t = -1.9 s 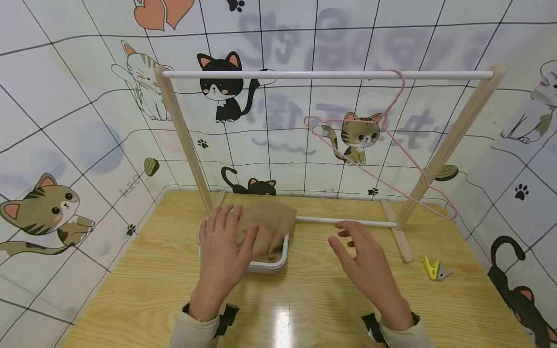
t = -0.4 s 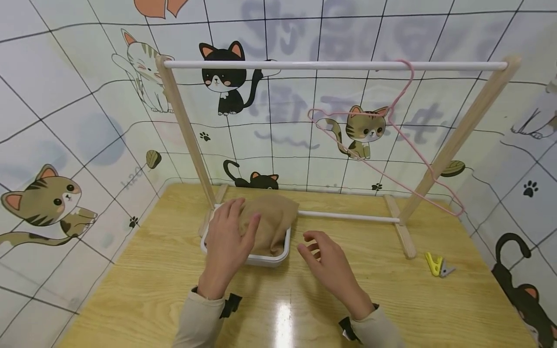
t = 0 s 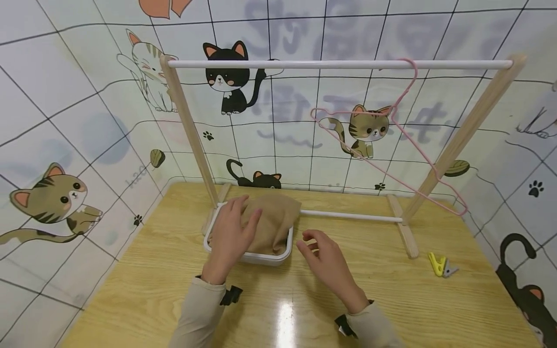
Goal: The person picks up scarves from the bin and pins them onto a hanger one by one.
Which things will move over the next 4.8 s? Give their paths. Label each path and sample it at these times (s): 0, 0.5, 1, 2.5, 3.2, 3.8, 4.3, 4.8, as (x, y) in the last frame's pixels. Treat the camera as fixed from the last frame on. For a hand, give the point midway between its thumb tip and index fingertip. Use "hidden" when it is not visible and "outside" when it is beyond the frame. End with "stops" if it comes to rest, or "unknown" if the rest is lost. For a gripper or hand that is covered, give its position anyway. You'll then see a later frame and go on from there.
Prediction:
left hand: (258, 203) (262, 200) (270, 204) (269, 206) (266, 204) (262, 203) (261, 199) (258, 191)
right hand: (301, 239) (297, 234) (293, 235) (291, 237) (291, 237) (291, 237) (290, 242) (290, 243)

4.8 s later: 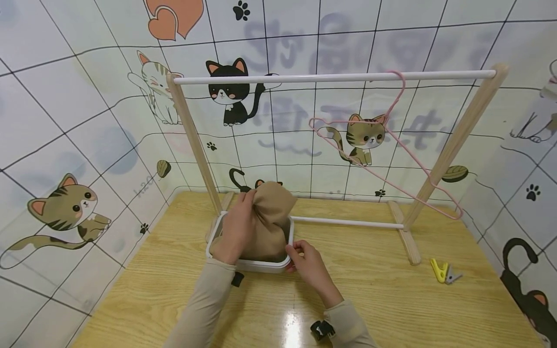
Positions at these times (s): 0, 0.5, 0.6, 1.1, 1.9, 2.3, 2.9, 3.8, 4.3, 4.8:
tan scarf: (263, 222) (261, 217) (261, 216) (256, 211) (252, 208) stops
left hand: (258, 197) (253, 190) (251, 189) (244, 185) (230, 185) (228, 190) stops
right hand: (290, 248) (290, 248) (290, 248) (290, 248) (290, 248) (290, 248) (291, 248) (306, 230) (311, 226) (320, 222)

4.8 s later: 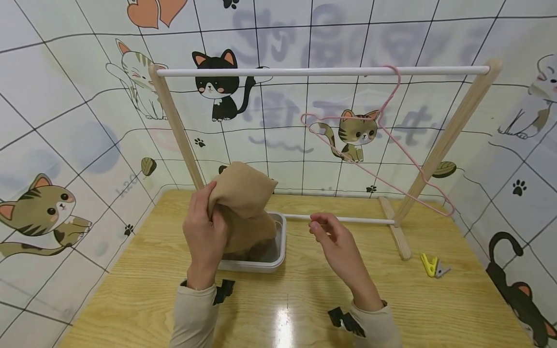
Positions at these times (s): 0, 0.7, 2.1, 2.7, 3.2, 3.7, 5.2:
right hand: (314, 222) (331, 219) (366, 213) (385, 211) (403, 210) (423, 211) (462, 199)

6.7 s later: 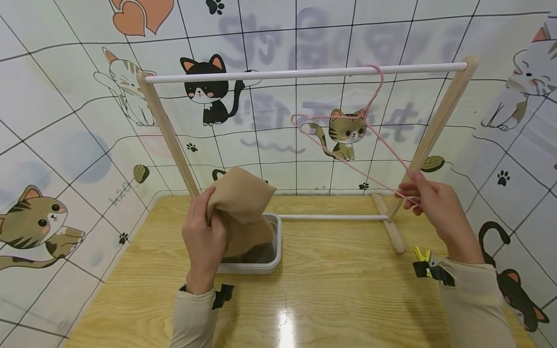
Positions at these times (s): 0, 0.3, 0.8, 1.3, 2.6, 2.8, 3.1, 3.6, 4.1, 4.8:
pink wire hanger: (366, 145) (365, 144) (363, 145) (366, 141) (347, 153) (341, 161) (328, 172) (314, 185) (305, 192) (300, 195)
right hand: (411, 182) (407, 186) (410, 185) (413, 185) (399, 197) (394, 203) (387, 213) (373, 225) (364, 232) (359, 233)

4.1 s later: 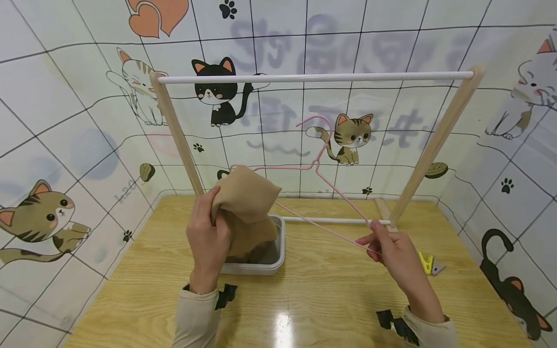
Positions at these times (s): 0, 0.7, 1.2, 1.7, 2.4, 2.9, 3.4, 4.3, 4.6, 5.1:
tan scarf: (246, 213) (254, 214) (259, 215) (270, 213) (275, 214) (278, 218) (282, 218) (287, 215) (288, 215) (287, 207)
pink wire hanger: (312, 193) (308, 196) (300, 197) (299, 197) (302, 195) (301, 195) (299, 195) (287, 195) (281, 196) (274, 196)
left hand: (222, 196) (231, 198) (238, 200) (258, 191) (266, 190) (269, 195) (278, 192) (292, 180) (297, 178) (300, 168)
right hand: (369, 235) (365, 235) (359, 237) (358, 237) (359, 237) (359, 237) (357, 238) (342, 243) (338, 244) (332, 249)

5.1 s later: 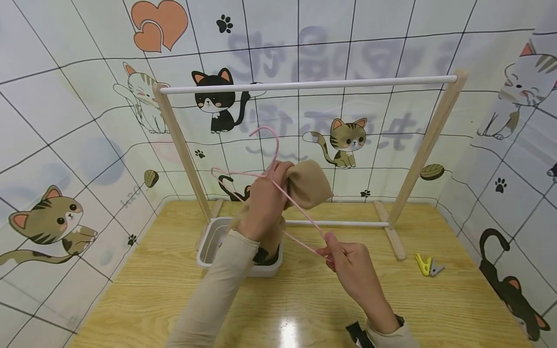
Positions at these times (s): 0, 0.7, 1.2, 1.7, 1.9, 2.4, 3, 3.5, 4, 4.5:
tan scarf: (282, 208) (281, 218) (274, 235) (263, 232) (261, 233) (266, 231) (278, 228) (287, 221) (310, 215) (338, 222)
pink wire hanger: (269, 197) (265, 202) (272, 199) (275, 198) (277, 197) (285, 193) (302, 186) (322, 177) (355, 171) (373, 172)
left hand: (294, 170) (297, 185) (288, 192) (246, 206) (228, 212) (209, 225) (220, 237) (216, 233) (214, 232) (212, 229)
right hand: (325, 248) (326, 246) (334, 247) (339, 246) (341, 246) (350, 243) (369, 240) (390, 237) (425, 235) (446, 238)

